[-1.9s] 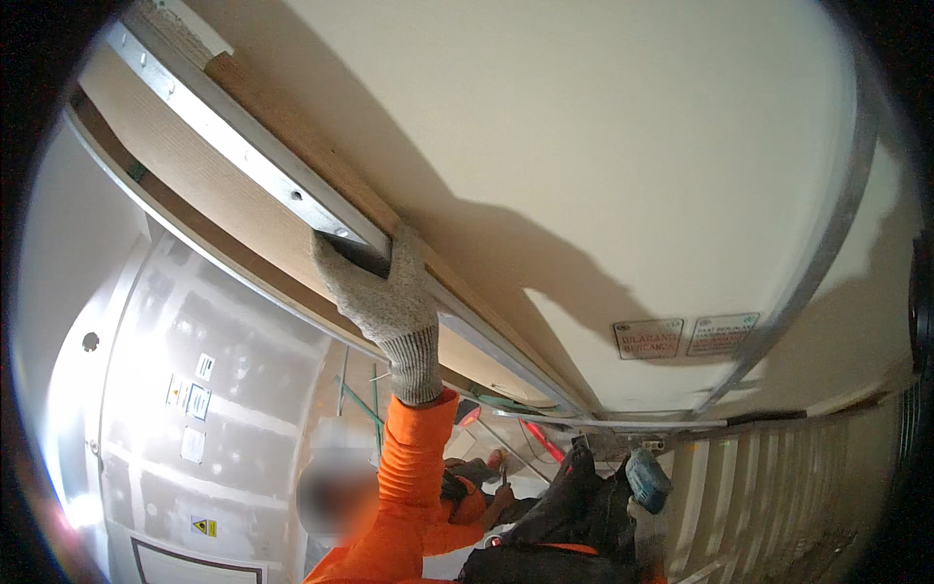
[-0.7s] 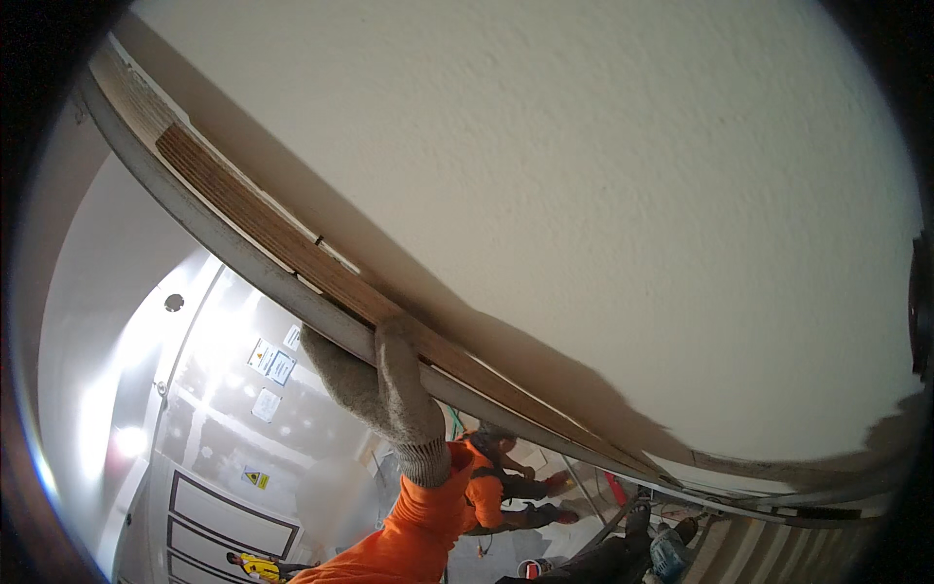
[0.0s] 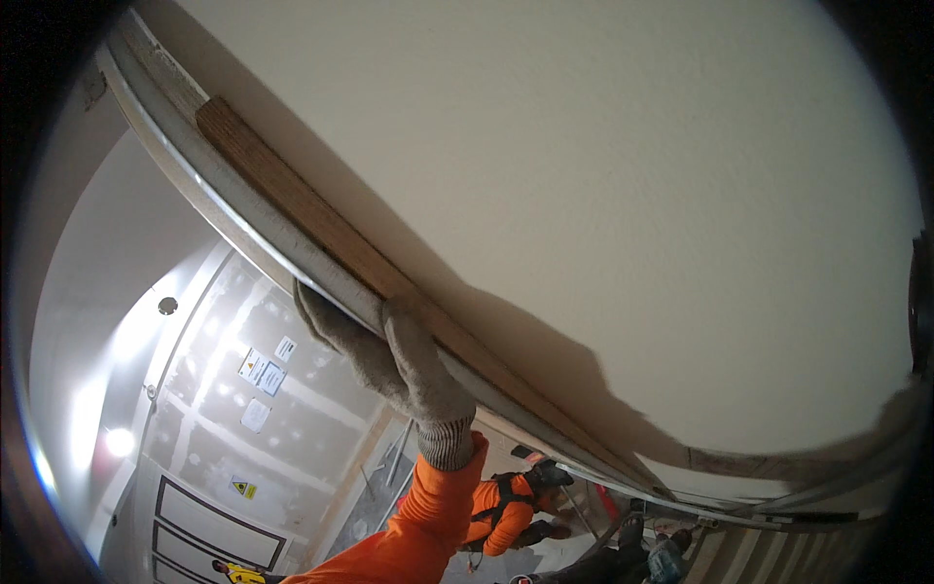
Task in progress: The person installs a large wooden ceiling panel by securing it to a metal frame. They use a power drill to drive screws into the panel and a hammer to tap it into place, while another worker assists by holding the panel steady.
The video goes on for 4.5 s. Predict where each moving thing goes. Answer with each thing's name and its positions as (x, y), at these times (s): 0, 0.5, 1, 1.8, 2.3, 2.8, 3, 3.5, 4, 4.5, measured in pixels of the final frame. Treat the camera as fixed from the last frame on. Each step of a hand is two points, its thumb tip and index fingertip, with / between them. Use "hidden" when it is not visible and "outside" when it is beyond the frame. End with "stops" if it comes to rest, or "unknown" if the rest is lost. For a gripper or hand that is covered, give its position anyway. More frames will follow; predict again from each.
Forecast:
teal power drill: (665, 561) (671, 564) (684, 568) (687, 549) (676, 567) outside outside outside outside outside
claw hammer with wooden handle: hidden hidden hidden hidden hidden (559, 540) (559, 540) (559, 540) (559, 540) (594, 533)
small metal nails: hidden hidden hidden (453, 459) (453, 459) (453, 459) (455, 393) hidden hidden hidden
left hand: (396, 306)/(298, 286) (464, 275)/(344, 259) (493, 262)/(380, 241) (545, 263)/(434, 236) (557, 400)/(506, 344) (422, 437)/(382, 403) (411, 425)/(395, 407) (400, 518)/(399, 495) (575, 571)/(566, 537) (553, 569)/(555, 547)
right hand: (653, 569)/(669, 556) (655, 578)/(677, 563) (661, 581)/(677, 570) (670, 571)/(690, 560) outside/(680, 571) outside outside outside outside outside

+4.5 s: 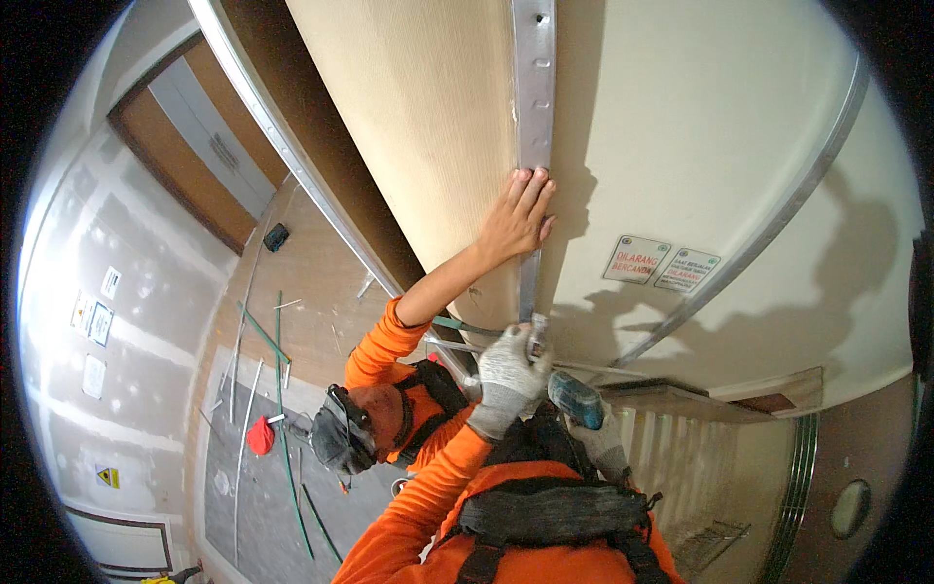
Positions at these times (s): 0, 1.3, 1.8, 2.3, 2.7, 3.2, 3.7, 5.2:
teal power drill: (575, 399) (543, 354) (449, 354) (373, 323) (269, 447) outside outside hidden
claw hammer with wooden handle: (536, 340) (458, 324) (317, 432) (297, 502) (288, 548) (505, 322) (561, 369) (601, 282)
left hand: (544, 348)/(535, 332) (454, 342)/(452, 337) (302, 476)/(300, 469) (286, 550)/(272, 539) outside outside/(273, 569) outside/(366, 526) (608, 280)/(605, 270)
right hand: (567, 432)/(585, 396) (570, 368)/(557, 350) (502, 350)/(479, 335) (503, 361)/(444, 323) (396, 481)/(339, 436) outside outside (612, 311)/(624, 252)

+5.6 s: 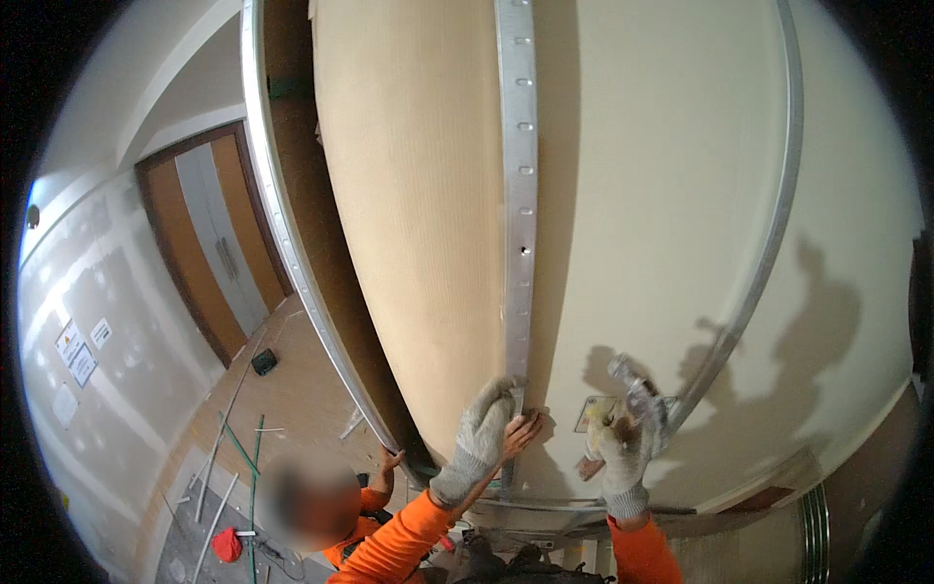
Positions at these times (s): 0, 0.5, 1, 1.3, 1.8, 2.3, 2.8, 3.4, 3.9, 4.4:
claw hammer with wooden handle: (630, 401) (729, 500) (638, 289) (573, 158) (590, 170) (588, 181) (588, 171) (548, 152) (545, 144) (558, 167)
left hand: (503, 401)/(511, 381) (502, 299)/(513, 287) (549, 213)/(498, 213) (534, 208)/(504, 206) (551, 258)/(508, 260) (493, 276)/(522, 274) (496, 280)/(500, 263) (543, 259)/(535, 246) (532, 251)/(525, 245) (503, 228)/(494, 219)
right hand: (606, 418)/(606, 409) (607, 501)/(596, 466) (549, 330)/(590, 295) (523, 185)/(573, 194) (533, 196)/(584, 185) (536, 210)/(580, 197) (543, 206)/(580, 168) (533, 200)/(567, 188) (527, 200)/(569, 185) (531, 199)/(576, 183)

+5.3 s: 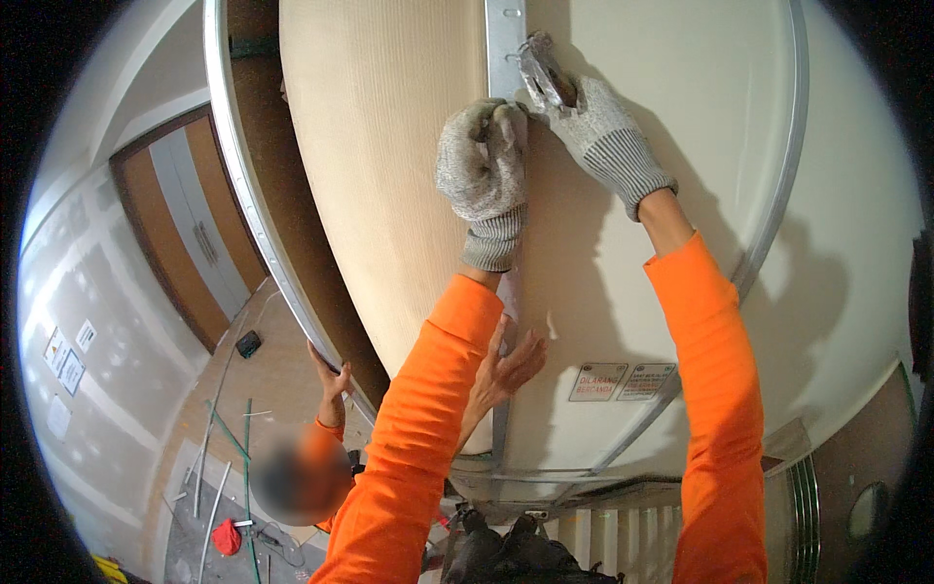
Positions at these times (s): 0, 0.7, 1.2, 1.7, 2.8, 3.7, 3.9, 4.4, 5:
claw hammer with wooden handle: (547, 76) (544, 77) (549, 85) (571, 91) (561, 452) (531, 457) (540, 399) (541, 458) (529, 436)
left hand: (503, 110)/(494, 107) (489, 272)/(486, 261) (510, 318)/(507, 313) (520, 316)/(513, 305) (522, 318)/(523, 300) (520, 320)/(522, 298) stops
right hand: (545, 108)/(560, 95) (535, 100)/(561, 90) (548, 93)/(570, 92) (556, 103)/(575, 86) (541, 451)/(555, 423) (528, 446)/(542, 420) (532, 424)/(551, 401) (527, 437)/(546, 413) (524, 425)/(546, 402)

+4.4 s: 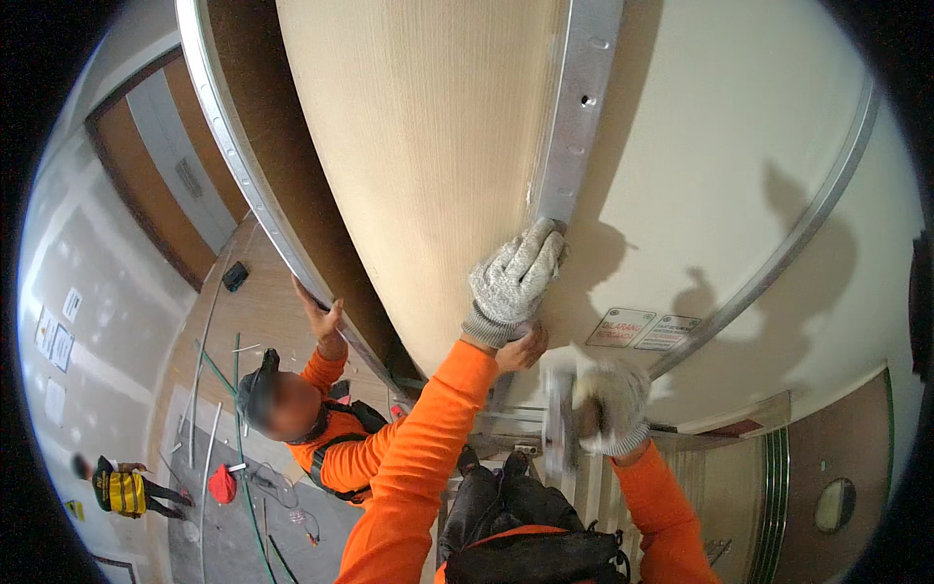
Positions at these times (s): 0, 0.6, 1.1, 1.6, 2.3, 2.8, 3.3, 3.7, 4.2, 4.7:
claw hammer with wooden handle: (566, 420) (552, 393) (533, 400) (548, 354) (559, 345) (561, 338) (559, 343) (551, 418) (568, 450) (545, 453)
right hand: (551, 395)/(574, 369) (547, 380)/(573, 355) (537, 405)/(556, 384) (546, 384)/(565, 368) (550, 385)/(565, 365) (549, 381)/(570, 362) (549, 386)/(568, 365) (544, 400)/(564, 380) (549, 407)/(567, 385) (551, 426)/(565, 400)

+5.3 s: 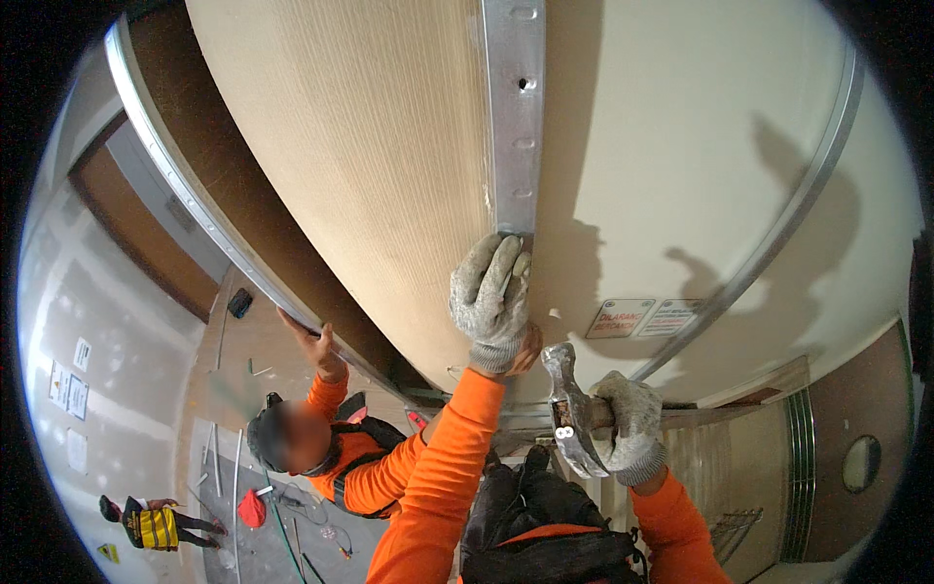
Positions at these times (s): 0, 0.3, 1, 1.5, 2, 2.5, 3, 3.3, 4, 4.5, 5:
claw hammer with wooden handle: (576, 412) (567, 395) (609, 456) (648, 483) (641, 403) (657, 464) (674, 415) (713, 360) (660, 357) (655, 349) (637, 335)
small metal nails: hidden hidden hidden hidden (615, 318) (605, 293) (592, 354) (583, 390) (556, 470) (538, 438) (536, 401)
left hand: (523, 260)/(512, 244) (520, 253)/(509, 239) (592, 292)/(589, 281) (616, 310)/(616, 299) (607, 307)/(607, 291) (595, 286)/(594, 266) (584, 282)/(582, 253) (580, 305)/(576, 282) (588, 434)/(568, 415) (565, 435)/(555, 412) (512, 400)/(533, 388)
right hand: (562, 431)/(591, 401) (567, 415)/(591, 387) (618, 456)/(631, 426) (644, 460)/(663, 441) (645, 439)/(659, 418) (637, 422)/(649, 410) (644, 409)/(653, 401) (629, 389)/(640, 380) (588, 429)/(585, 403) (580, 405)/(580, 391) (552, 403)/(561, 375)

